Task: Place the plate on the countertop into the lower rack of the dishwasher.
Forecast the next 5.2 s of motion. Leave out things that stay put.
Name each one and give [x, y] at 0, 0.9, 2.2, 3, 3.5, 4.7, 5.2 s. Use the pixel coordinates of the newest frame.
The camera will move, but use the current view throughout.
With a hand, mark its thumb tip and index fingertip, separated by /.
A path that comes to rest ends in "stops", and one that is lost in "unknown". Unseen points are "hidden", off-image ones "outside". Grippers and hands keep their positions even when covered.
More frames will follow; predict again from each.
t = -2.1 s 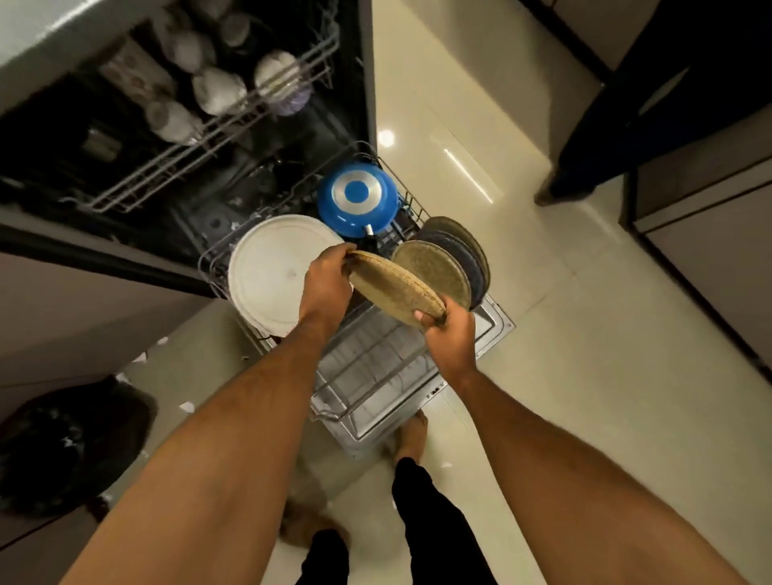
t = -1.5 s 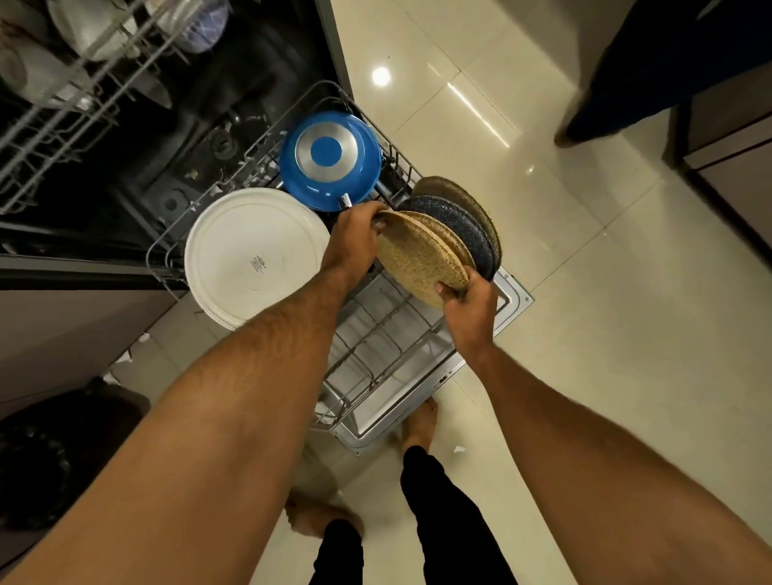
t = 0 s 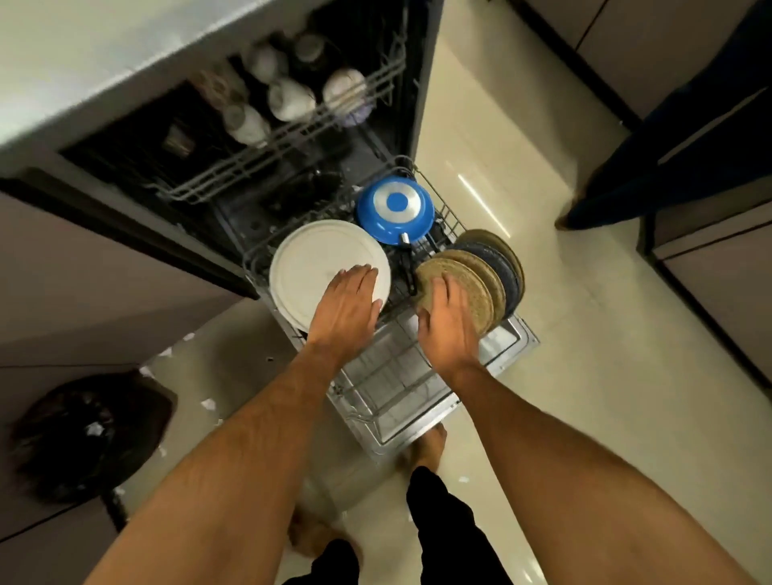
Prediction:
right hand: [425, 311]/[438, 272] outside outside outside outside unknown

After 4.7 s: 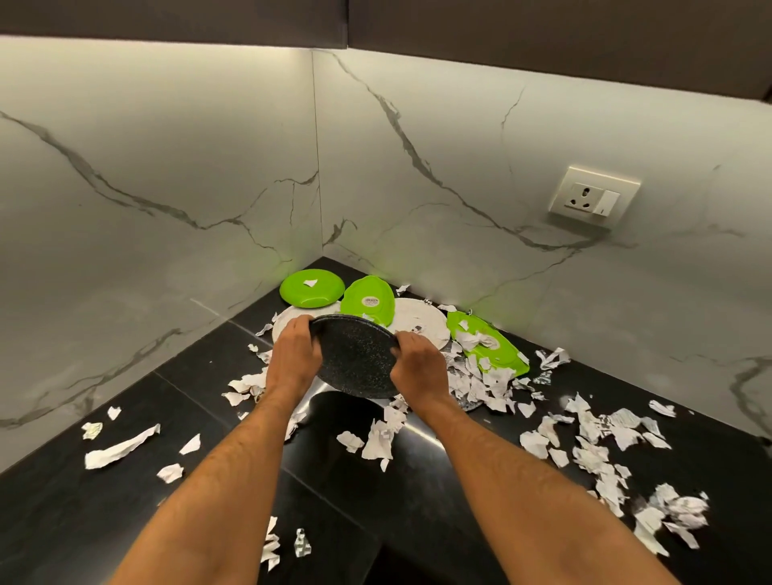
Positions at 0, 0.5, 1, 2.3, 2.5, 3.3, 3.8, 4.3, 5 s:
gray speckled plate: [355, 356] [394, 358] [473, 423] outside outside outside outside outside outside
left hand: [312, 336]/[314, 327] [338, 368]/[344, 359] [403, 425]/[411, 400] outside outside outside outside outside outside
right hand: [399, 360]/[397, 352] [466, 372]/[456, 355] [556, 458]/[547, 450] outside unknown

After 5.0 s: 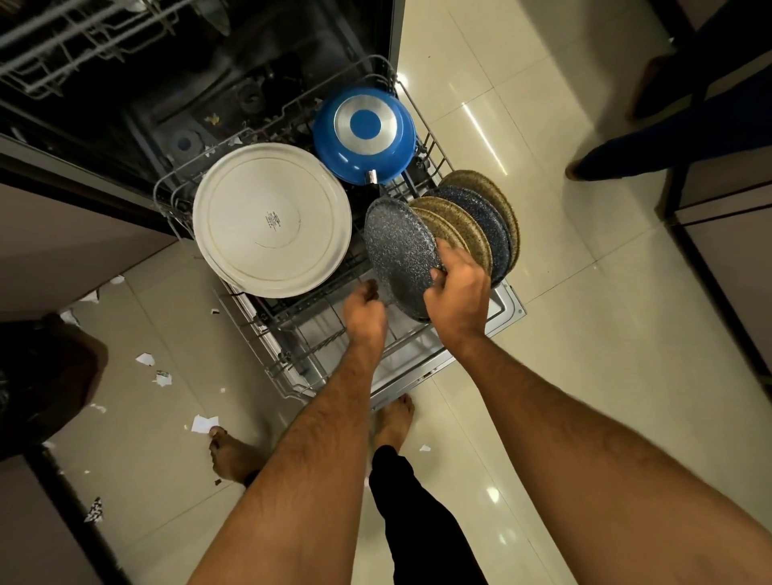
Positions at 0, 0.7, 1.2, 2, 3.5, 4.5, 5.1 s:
gray speckled plate: [403, 257] [397, 263] [392, 273] [398, 278] stops
left hand: [377, 310]/[380, 288] [381, 311]/[389, 283] [379, 312]/[387, 288] [193, 301]/[170, 261] unknown
right hand: [443, 279]/[445, 240] [441, 284]/[436, 247] [433, 301]/[433, 270] [279, 297]/[293, 230] unknown

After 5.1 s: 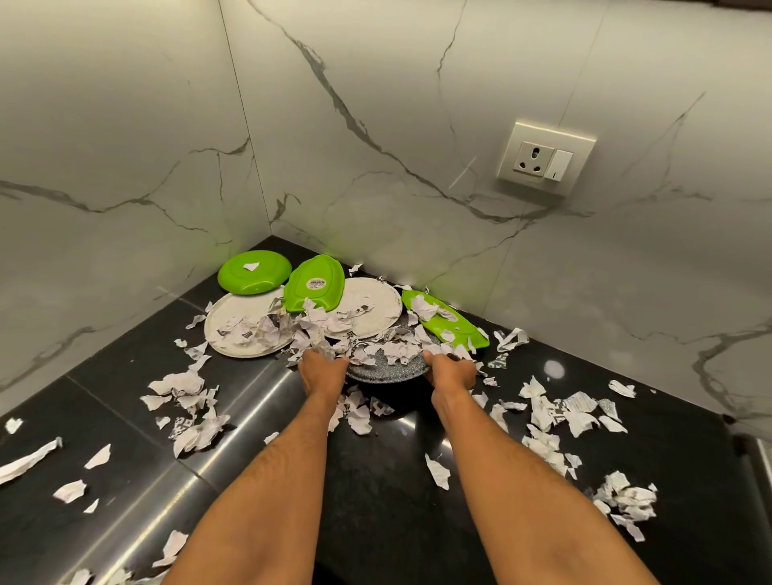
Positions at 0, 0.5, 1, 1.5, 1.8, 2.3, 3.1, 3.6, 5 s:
gray speckled plate: [386, 359] [423, 345] [469, 369] [496, 372] [517, 397] outside outside outside outside
left hand: [348, 363]/[330, 360] [346, 363]/[333, 358] [398, 356]/[382, 330] [437, 356]/[428, 334] [447, 384]/[436, 369] [451, 520]/[438, 490] outside outside outside
right hand: [421, 354]/[443, 360] [443, 322]/[463, 316] [474, 341]/[493, 323] [540, 362]/[545, 341] [569, 392]/[576, 367] outside/[637, 579] outside outside outside

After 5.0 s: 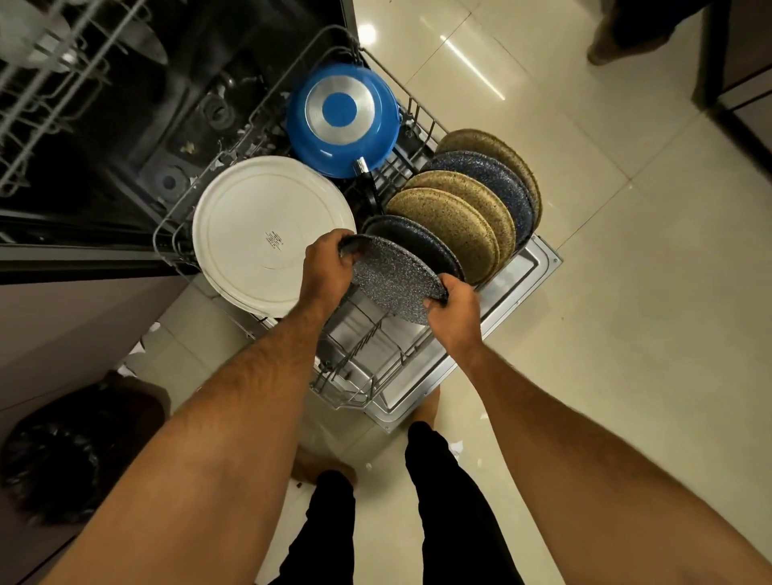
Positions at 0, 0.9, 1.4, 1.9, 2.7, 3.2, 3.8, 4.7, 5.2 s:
gray speckled plate: [393, 277] [402, 283] [396, 289] [397, 296] stops
left hand: [353, 257]/[354, 239] [378, 274]/[344, 226] [356, 286]/[334, 246] [172, 374]/[107, 320] unknown
right hand: [428, 302]/[426, 281] [442, 306]/[446, 286] [431, 329]/[454, 285] [279, 375]/[286, 299] unknown

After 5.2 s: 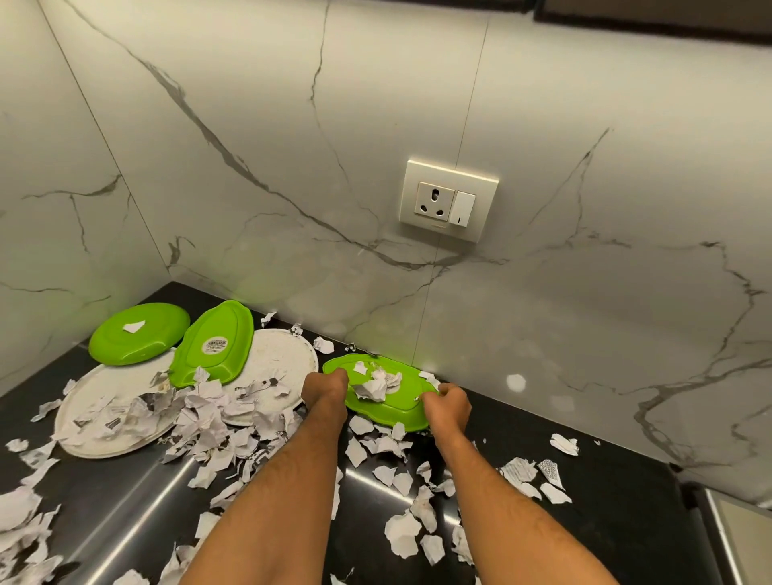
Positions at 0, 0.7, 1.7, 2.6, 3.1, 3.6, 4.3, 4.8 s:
green leaf-shaped plate: [381, 391] [379, 369] [367, 548] outside outside outside outside outside
left hand: [346, 382]/[336, 389] [327, 391]/[332, 370] [274, 515]/[278, 496] outside outside outside outside outside
right hand: [430, 404]/[433, 397] [429, 377]/[436, 373] [449, 572]/[466, 559] outside unknown

